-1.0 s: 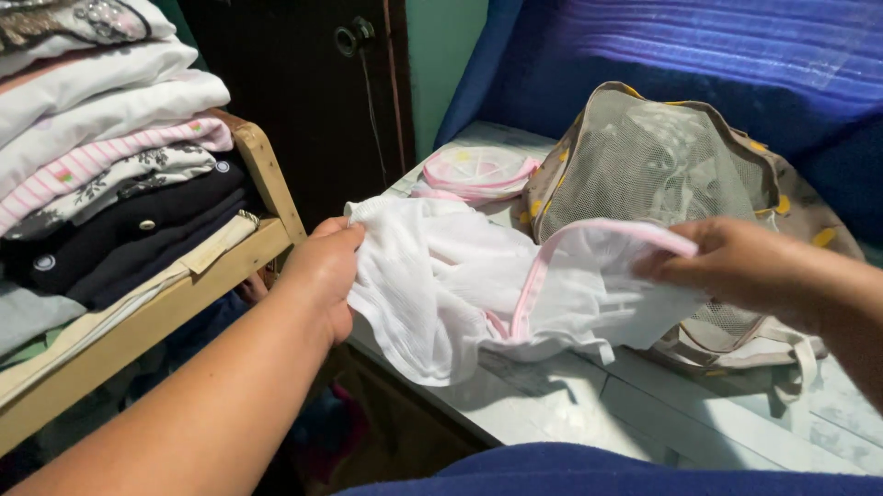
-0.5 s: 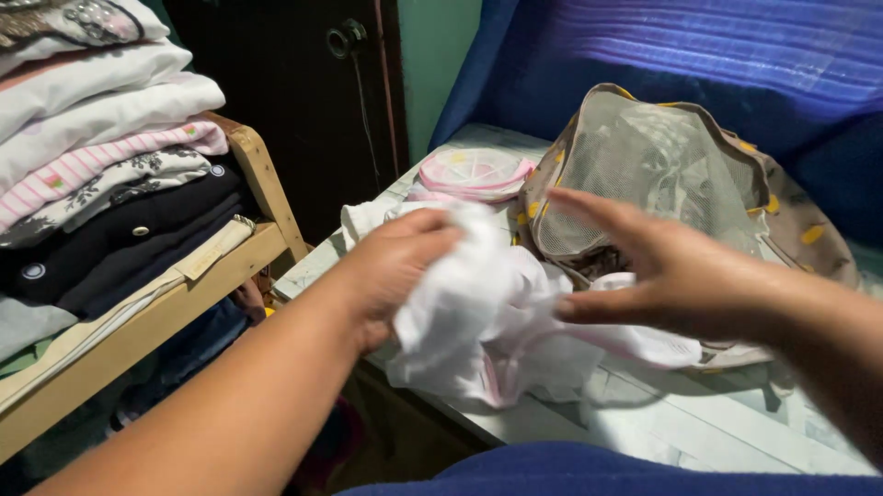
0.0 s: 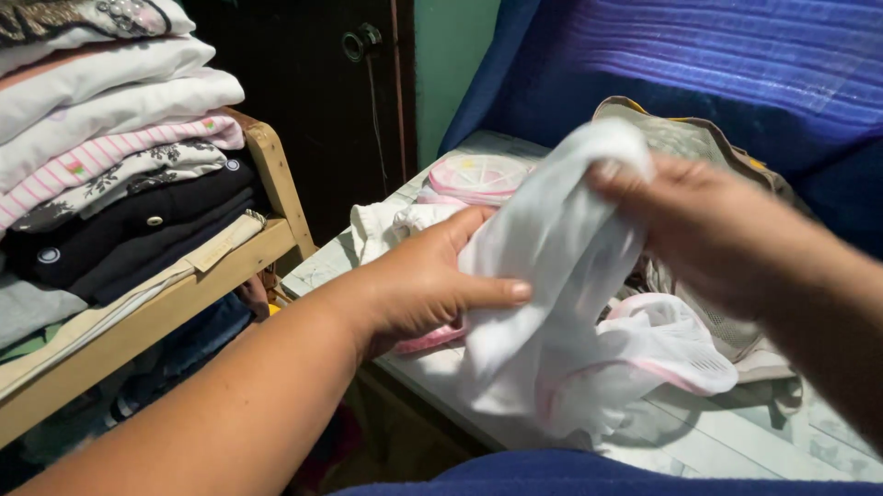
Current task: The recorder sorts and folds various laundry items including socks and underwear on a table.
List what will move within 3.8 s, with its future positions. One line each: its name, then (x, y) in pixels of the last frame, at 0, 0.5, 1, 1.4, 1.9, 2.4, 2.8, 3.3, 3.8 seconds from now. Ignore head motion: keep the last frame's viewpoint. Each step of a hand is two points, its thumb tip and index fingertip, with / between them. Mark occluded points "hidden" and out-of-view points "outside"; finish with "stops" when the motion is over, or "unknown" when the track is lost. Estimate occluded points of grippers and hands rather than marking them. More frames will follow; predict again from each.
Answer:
white ribbed baby garment: (552, 255) (612, 192) (642, 228) (548, 270) (600, 241) (594, 306) (568, 222) (588, 277) (643, 323)
white mesh laundry bag with pink trim: (635, 361) (538, 332) (518, 344) (540, 378) (571, 370) (571, 353) (524, 269) (519, 217) (605, 238)
left hand: (521, 276)/(523, 232) (438, 147)/(451, 165) (432, 228)/(430, 214) (488, 188)/(508, 197) (492, 270)/(490, 275) (468, 164)/(502, 197) (412, 78)/(470, 105) (377, 63)/(448, 85) (365, 152)/(398, 175)
right hand: (598, 188)/(571, 207) (699, 86)/(659, 122) (746, 102)/(737, 139) (558, 242)/(553, 204) (617, 157)/(596, 148) (575, 255)/(580, 198) (545, 322)/(557, 270) (571, 290)/(563, 282) outside/(799, 79)

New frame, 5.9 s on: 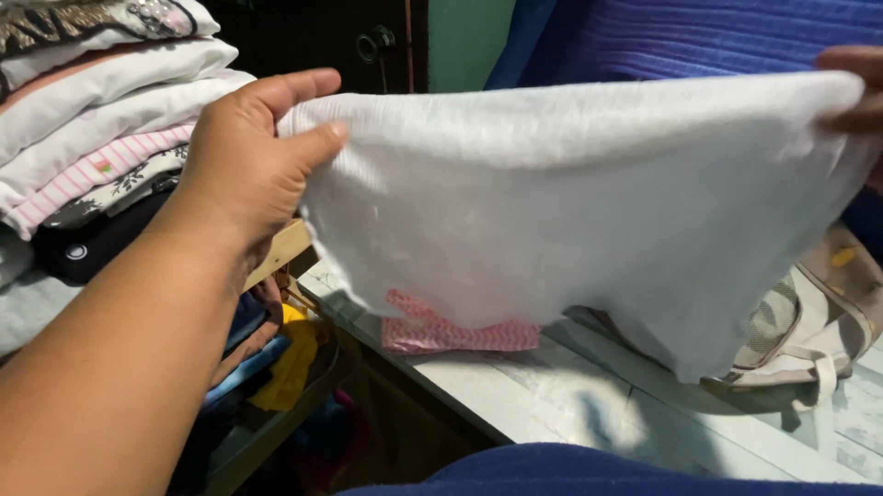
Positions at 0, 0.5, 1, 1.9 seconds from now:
white ribbed baby garment: (573, 200) (547, 230) (578, 242) (650, 248)
left hand: (344, 124)/(342, 77) (302, 157)/(285, 154) (355, 113)/(382, 140) (481, 212)/(498, 188)

